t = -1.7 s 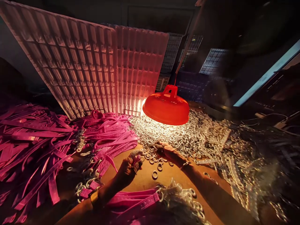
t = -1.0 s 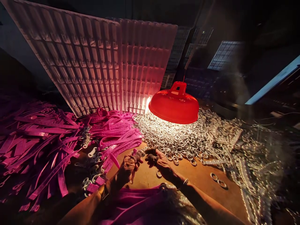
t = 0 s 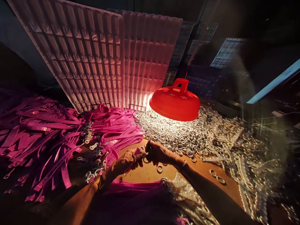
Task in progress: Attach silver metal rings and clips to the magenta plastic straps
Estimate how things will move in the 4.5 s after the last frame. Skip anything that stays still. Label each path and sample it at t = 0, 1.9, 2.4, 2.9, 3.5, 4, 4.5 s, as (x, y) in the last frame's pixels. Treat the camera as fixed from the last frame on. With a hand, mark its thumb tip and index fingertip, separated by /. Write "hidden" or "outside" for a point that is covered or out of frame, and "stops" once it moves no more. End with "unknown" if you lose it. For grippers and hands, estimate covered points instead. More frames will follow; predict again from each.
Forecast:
magenta plastic strap: (137, 153) (139, 148) (141, 150) (140, 150) (150, 198) (146, 198) (141, 188)
left hand: (147, 154)/(144, 158) (142, 147)/(142, 149) (145, 148)/(145, 154) unknown
right hand: (147, 148)/(147, 150) (148, 142)/(148, 144) (148, 147)/(151, 149) (146, 153)/(146, 150) (160, 214)/(156, 210) (158, 219)/(155, 217) (168, 189)/(166, 185)

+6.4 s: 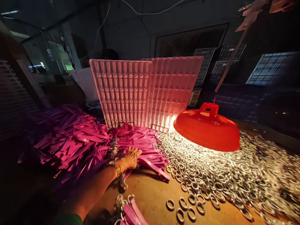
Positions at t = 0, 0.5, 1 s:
bunch of magenta straps: (145, 160) (145, 155) (160, 168)
left hand: (136, 165)/(142, 153) (135, 156)/(133, 147) (148, 175)/(147, 165)

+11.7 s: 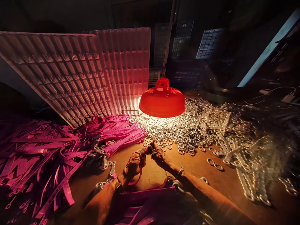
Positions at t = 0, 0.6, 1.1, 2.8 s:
magenta plastic strap: (139, 175) (138, 175) (139, 176) (144, 208)
left hand: (143, 147)/(144, 154) (147, 151)/(143, 156) (149, 152)/(144, 158) (164, 191)/(158, 202)

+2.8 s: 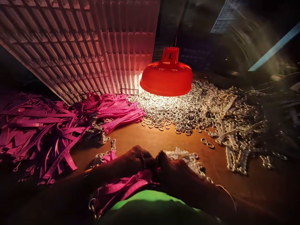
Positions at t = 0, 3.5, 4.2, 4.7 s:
magenta plastic strap: hidden (151, 130) (133, 138) (131, 145)
silver chain clip: hidden (155, 138) (137, 131) (140, 129)
left hand: (162, 161)/(154, 170) (149, 134)/(150, 131) (139, 130)/(140, 133) (140, 129)/(143, 131)

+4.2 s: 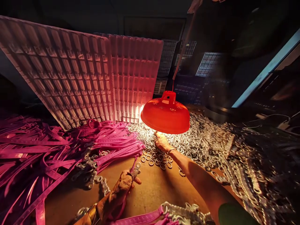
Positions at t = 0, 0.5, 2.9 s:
magenta plastic strap: (130, 181) (128, 194) hidden

